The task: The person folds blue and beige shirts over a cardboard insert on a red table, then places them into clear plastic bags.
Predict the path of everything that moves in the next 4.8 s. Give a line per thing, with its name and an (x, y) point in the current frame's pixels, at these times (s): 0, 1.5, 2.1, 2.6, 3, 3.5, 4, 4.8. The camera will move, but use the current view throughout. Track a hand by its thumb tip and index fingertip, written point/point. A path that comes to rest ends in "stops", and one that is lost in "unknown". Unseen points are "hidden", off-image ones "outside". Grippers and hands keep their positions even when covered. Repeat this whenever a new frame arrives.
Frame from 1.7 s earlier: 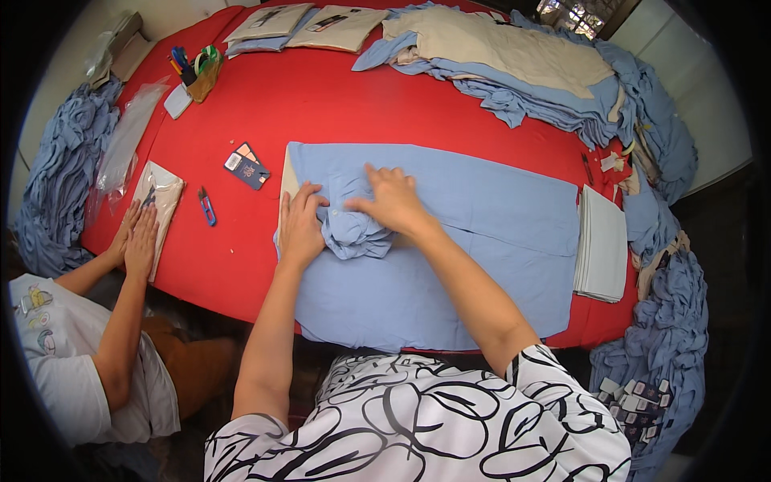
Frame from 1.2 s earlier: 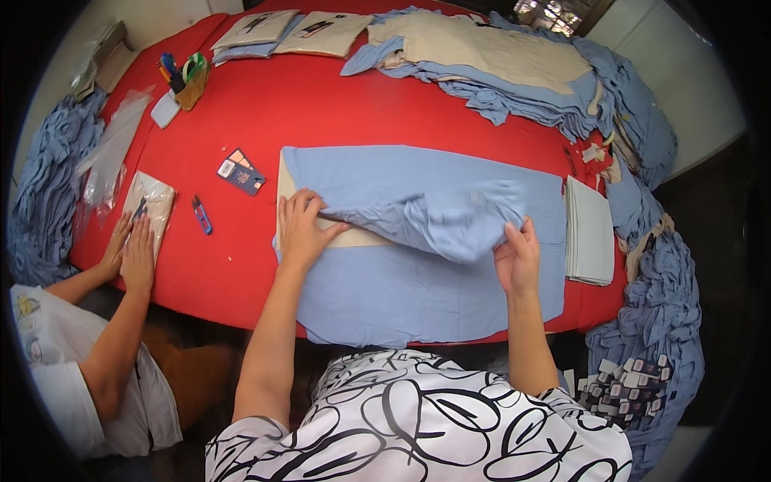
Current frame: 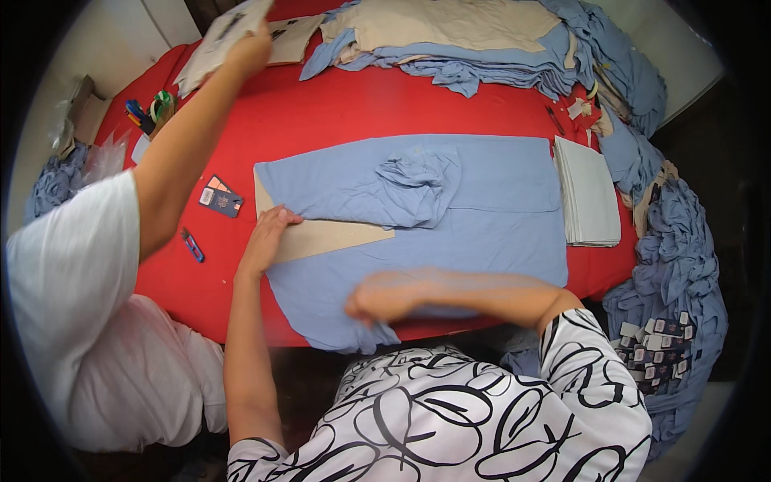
light blue shirt: (410, 231) (399, 189) (384, 183) (401, 182) (402, 181) (419, 180) (423, 186) (382, 188)
left hand: (291, 216)/(296, 218) (285, 202)/(278, 196) (296, 191)/(284, 192) (286, 175)/(283, 167) (280, 182)/(284, 168) (338, 181)/(341, 155) (418, 212)/(412, 181) (434, 196)/(436, 179)
right hand: (365, 309)/(360, 307) (494, 131)/(500, 115) (295, 139)/(287, 134) (409, 200)/(396, 183) (407, 166)/(410, 148) (513, 183)/(522, 167) (545, 188)/(556, 181) (487, 190)/(498, 178)

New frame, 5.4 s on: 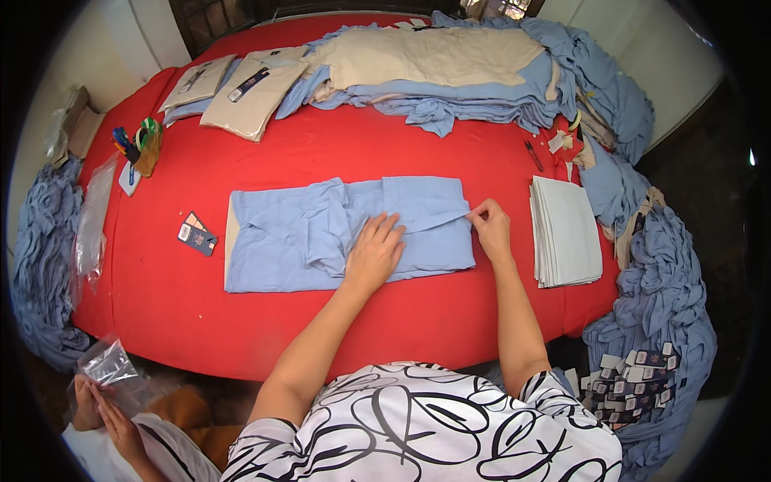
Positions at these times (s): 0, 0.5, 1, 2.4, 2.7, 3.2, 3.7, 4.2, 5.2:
light blue shirt: (352, 233) (352, 233) (351, 231) (290, 243) (348, 229) (350, 236) (353, 217) (358, 234) (359, 233)
left hand: (400, 244)/(401, 227) (461, 190)/(449, 179) (456, 184)/(448, 174) (247, 243)/(237, 240) (311, 279)/(300, 267) (295, 246)/(271, 241) (296, 252)/(283, 250) (311, 282)/(302, 285) (323, 288)/(311, 272)
right hand: (471, 216)/(478, 217) (467, 226)/(470, 223) (447, 227)/(448, 209) (341, 242)/(349, 212) (355, 210)/(367, 173) (325, 215)/(333, 181) (333, 299)/(318, 264) (400, 294)/(413, 287) (397, 296)/(402, 275)

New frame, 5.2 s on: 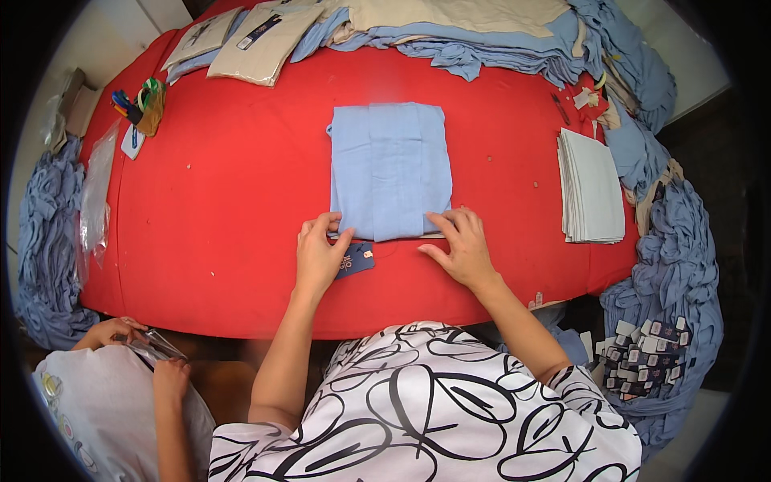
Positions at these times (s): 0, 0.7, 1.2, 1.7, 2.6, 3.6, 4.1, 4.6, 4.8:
light blue shirt: (389, 172) (392, 172) (392, 172) (389, 175) (224, 185) (214, 156) (173, 281) stops
beige shirt: (455, 12) (455, 12) (455, 12) (455, 12) (455, 12) (460, 6) (445, 162) (426, 238) (414, 238)
left hand: (348, 233)/(335, 216) (370, 240)/(375, 224) (356, 124)/(340, 134) (348, 224)/(331, 214) (173, 140)/(167, 142) (241, 167)/(209, 151) (341, 152)/(329, 142) (263, 284)/(251, 277) (306, 253)/(272, 238)
right hand: (428, 242)/(435, 219) (418, 243)/(417, 239) (420, 244)/(415, 237) (425, 243)/(412, 228) (239, 123)/(227, 117) (402, 19)/(408, 17) (419, 145)/(414, 130) (508, 216)/(509, 209) (385, 149)/(375, 132)

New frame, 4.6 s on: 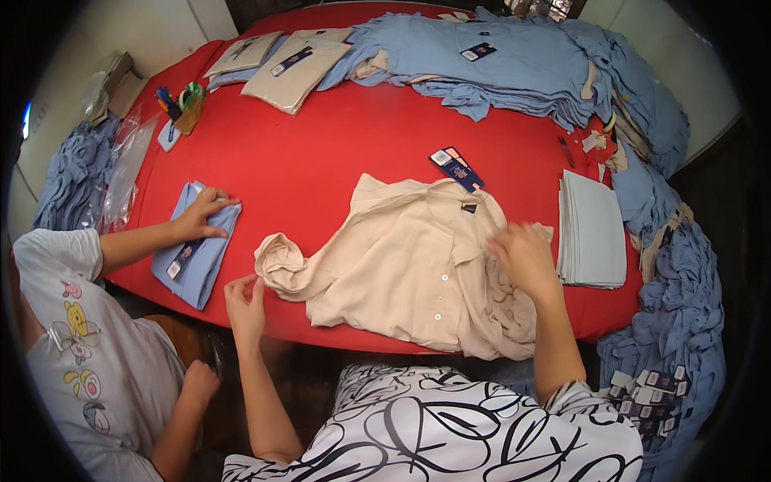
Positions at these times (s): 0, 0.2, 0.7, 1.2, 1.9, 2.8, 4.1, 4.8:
beige shirt: (416, 265) (406, 265) (434, 374) (469, 266) (470, 275) (418, 172) (400, 218) (404, 228)
left hand: (259, 282)/(249, 274) (302, 262)/(274, 243) (93, 280)/(85, 251) (389, 124)/(368, 101) (281, 366)/(269, 359) (307, 53)/(283, 45) (250, 292)/(246, 282) (310, 286)/(293, 261)
right hand: (493, 248)/(496, 242) (384, 178)/(377, 161) (717, 292)/(713, 297) (591, 188)/(585, 183) (561, 218)/(561, 216) (568, 93)/(571, 78) (560, 319)/(556, 309) (530, 254)/(536, 240)

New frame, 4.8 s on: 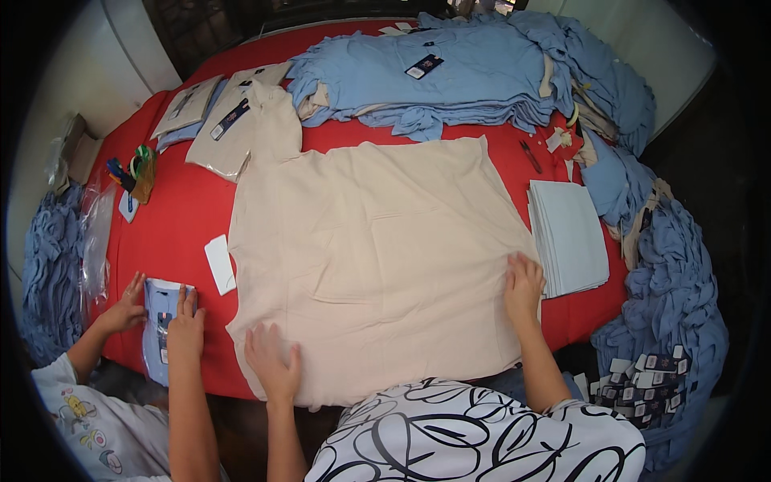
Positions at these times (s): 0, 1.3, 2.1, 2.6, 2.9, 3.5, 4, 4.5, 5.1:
beige shirt: (376, 268) (347, 272) (350, 272) (365, 259) (343, 291) (369, 295) (386, 296) (376, 304) (361, 309)
cardboard insert sheet: (569, 235) (390, 236) (261, 280) (260, 323) stops
left hand: (293, 346)/(271, 325) (239, 290)/(225, 279) (238, 288)/(225, 277) (297, 278)/(261, 257) (293, 286)/(257, 265) (269, 294)/(258, 267) (276, 295)/(264, 266) (272, 298)/(260, 267) (284, 296)/(267, 273)
right hand: (508, 275)/(512, 259) (446, 220)/(443, 209) (272, 227)/(265, 217) (297, 148)/(302, 129) (247, 190)/(240, 172) (400, 183)/(375, 165) (539, 246)/(538, 232) (452, 222)/(462, 192) (421, 231)/(410, 218)

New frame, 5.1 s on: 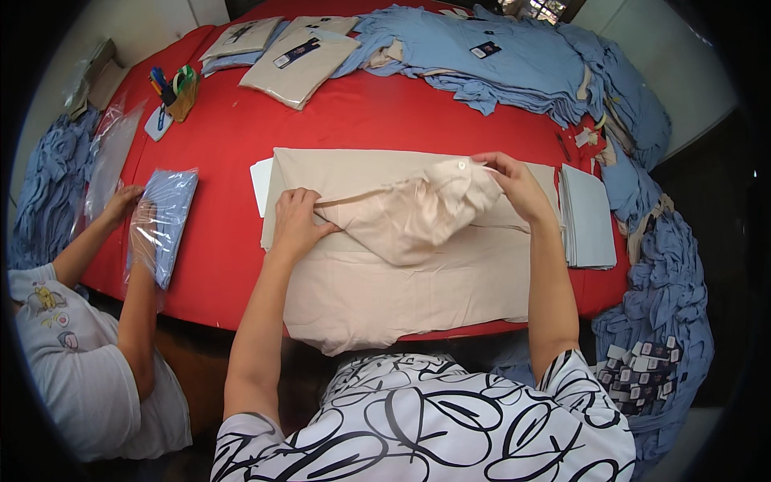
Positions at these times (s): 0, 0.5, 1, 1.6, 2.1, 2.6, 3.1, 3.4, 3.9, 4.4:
beige shirt: (410, 247) (411, 250) (411, 242) (409, 202) (408, 202) (408, 204) (434, 200) (426, 202) (409, 191) (417, 195)
left hand: (331, 227)/(319, 200) (330, 232)/(314, 202) (343, 236)/(328, 206) (310, 199)/(298, 187) (264, 254)/(258, 250) (311, 175)/(293, 161) (309, 165)/(301, 165) (299, 166)/(288, 167) (306, 182)/(297, 152) (295, 184)/(300, 160)
right hand: (485, 175)/(475, 163) (454, 203)/(457, 184) (367, 345)/(358, 337) (352, 221)/(347, 197) (348, 231)/(343, 196) (427, 243)/(426, 222) (557, 179)/(560, 172) (513, 192)/(528, 176) (360, 79)/(374, 79) (434, 180)/(431, 178)

